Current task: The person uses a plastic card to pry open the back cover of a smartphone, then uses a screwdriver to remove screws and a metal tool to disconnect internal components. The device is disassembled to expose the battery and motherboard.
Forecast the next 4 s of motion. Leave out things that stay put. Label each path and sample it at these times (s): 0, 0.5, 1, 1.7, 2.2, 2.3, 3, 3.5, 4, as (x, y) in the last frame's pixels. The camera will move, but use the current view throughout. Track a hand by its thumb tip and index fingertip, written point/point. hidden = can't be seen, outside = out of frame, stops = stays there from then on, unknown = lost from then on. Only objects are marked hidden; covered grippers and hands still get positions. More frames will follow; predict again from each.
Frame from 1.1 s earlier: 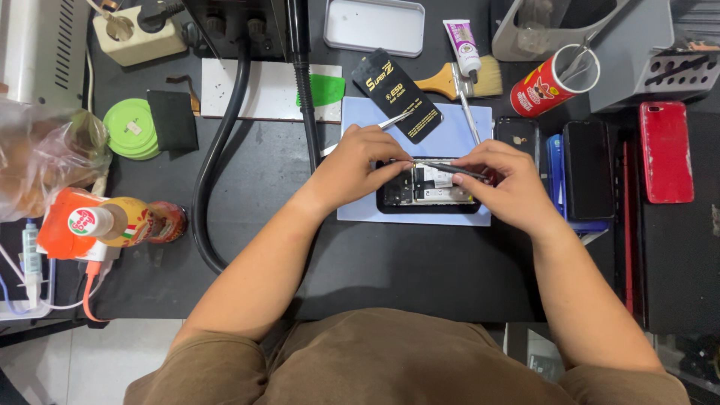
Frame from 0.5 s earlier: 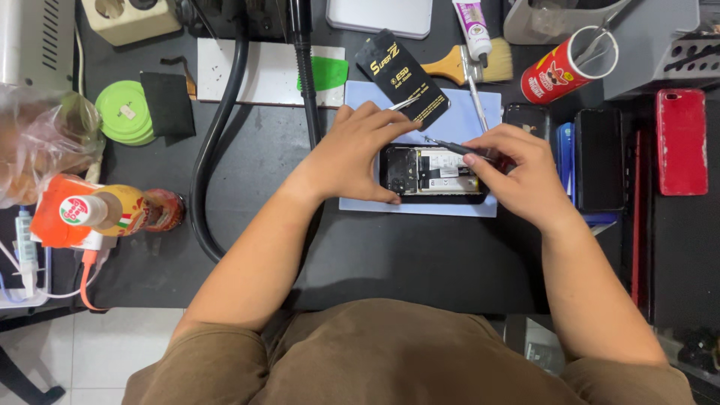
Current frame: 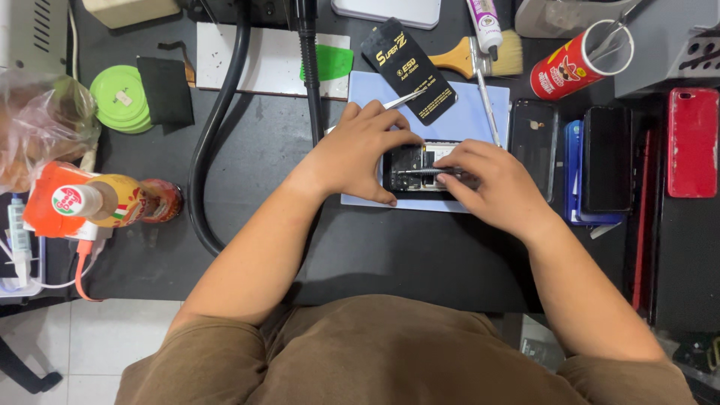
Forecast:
dark precision screwdriver: (436, 171) (429, 187) hidden hidden hidden hidden (422, 187) (422, 198) (423, 195)
right hand: (440, 181)/(439, 168) (424, 197)/(433, 186) (400, 194)/(418, 185) (414, 189)/(406, 170) (419, 187)/(403, 173) (415, 190)/(408, 178) (422, 198)/(424, 183) (423, 207)/(424, 194) (421, 205)/(424, 192)

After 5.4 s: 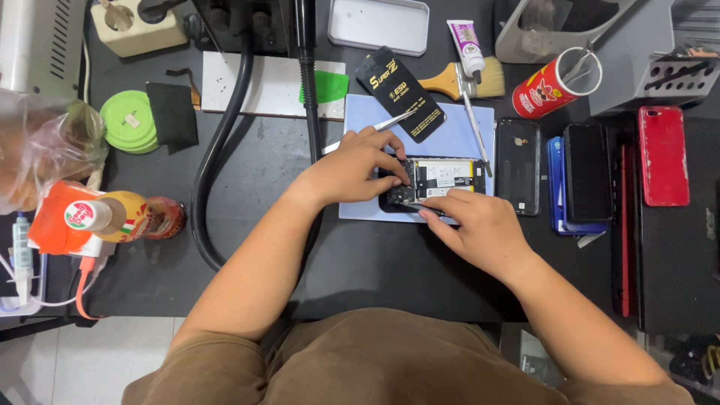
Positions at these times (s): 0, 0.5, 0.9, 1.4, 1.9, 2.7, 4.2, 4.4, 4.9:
left hand: (390, 190)/(403, 185) (391, 187)/(399, 183) (390, 186)/(398, 183) (389, 187)/(398, 183) (390, 186)/(397, 183) (383, 185)/(390, 175) stops
right hand: (424, 216)/(427, 205) (412, 208)/(418, 202) (410, 213)/(411, 204) (411, 208)/(409, 198) (412, 208)/(411, 198) (412, 204)/(402, 201) (407, 195)/(389, 188) (411, 195)/(400, 190) (410, 198)/(394, 195)

